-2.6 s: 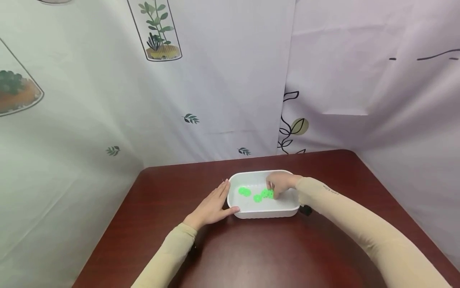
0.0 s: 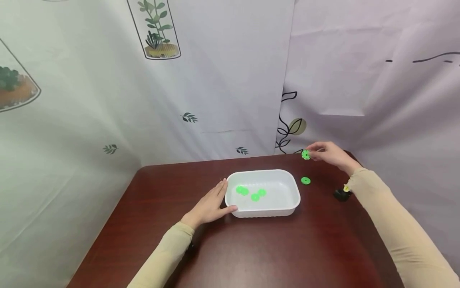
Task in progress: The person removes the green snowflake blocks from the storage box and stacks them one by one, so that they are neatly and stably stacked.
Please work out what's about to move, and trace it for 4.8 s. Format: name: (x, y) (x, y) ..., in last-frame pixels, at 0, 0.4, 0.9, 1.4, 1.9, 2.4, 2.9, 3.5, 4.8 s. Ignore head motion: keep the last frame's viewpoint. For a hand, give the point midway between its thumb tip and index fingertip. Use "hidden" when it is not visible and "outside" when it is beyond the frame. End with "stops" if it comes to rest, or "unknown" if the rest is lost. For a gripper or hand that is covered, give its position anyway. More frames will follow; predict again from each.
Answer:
green snowflake block: (305, 154) (308, 163) (307, 174) (306, 178) (306, 179) (306, 179) (305, 178) (305, 180) hidden
right hand: (306, 153) (310, 162) (307, 173) (308, 177) (308, 177) (304, 182) (304, 182) (304, 182) (255, 186)

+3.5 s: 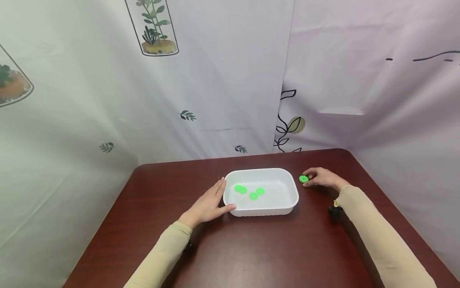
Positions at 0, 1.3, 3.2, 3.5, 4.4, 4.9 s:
green snowflake block: (243, 190) (243, 190) (243, 190) (242, 188) (245, 152) (277, 140)
right hand: (302, 181) (254, 185) (239, 195) (239, 192) (242, 155) (274, 142)

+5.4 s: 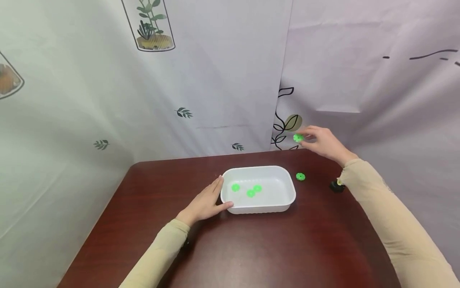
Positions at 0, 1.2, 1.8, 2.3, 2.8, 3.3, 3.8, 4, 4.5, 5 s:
green snowflake block: (298, 138) (303, 172) (301, 175) (301, 176) (301, 177) (301, 177) (301, 176) (301, 176) (301, 176) hidden
right hand: (298, 140) (303, 171) (301, 175) (300, 176) (300, 176) (300, 177) (297, 161) (290, 153) (264, 159) (251, 177)

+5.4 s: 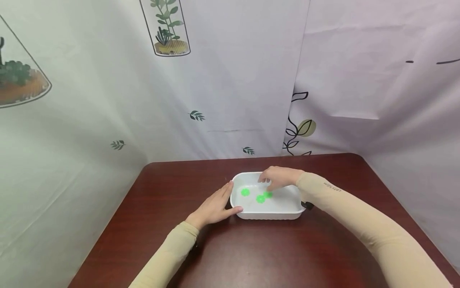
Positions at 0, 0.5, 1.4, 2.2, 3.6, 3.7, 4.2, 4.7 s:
green snowflake block: (267, 194) (267, 194) (269, 193) (268, 180) (309, 139) (311, 140) (318, 151) (317, 165)
right hand: (261, 189) (264, 196) (267, 195) (263, 179) (309, 137) (312, 137) (319, 148) (318, 163)

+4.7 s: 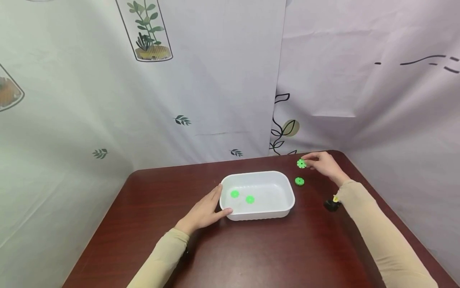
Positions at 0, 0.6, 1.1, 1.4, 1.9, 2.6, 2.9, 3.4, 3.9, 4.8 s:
green snowflake block: (301, 163) (300, 175) (300, 179) stops
right hand: (302, 161) (301, 173) (300, 177) (300, 178) (300, 179) (300, 178) (301, 173) (290, 157) (266, 158) (246, 192)

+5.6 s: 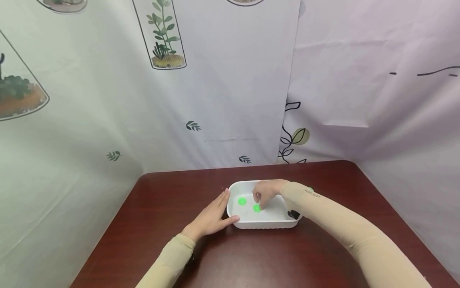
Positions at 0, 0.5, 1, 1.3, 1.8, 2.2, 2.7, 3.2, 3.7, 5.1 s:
green snowflake block: (257, 208) (256, 208) (257, 208) (256, 208) (254, 204) (247, 183) (245, 160) (272, 153) (302, 153) (311, 183)
right hand: (257, 208) (258, 209) (258, 209) (257, 208) (255, 203) (247, 184) (246, 161) (274, 151) (305, 151) (313, 182)

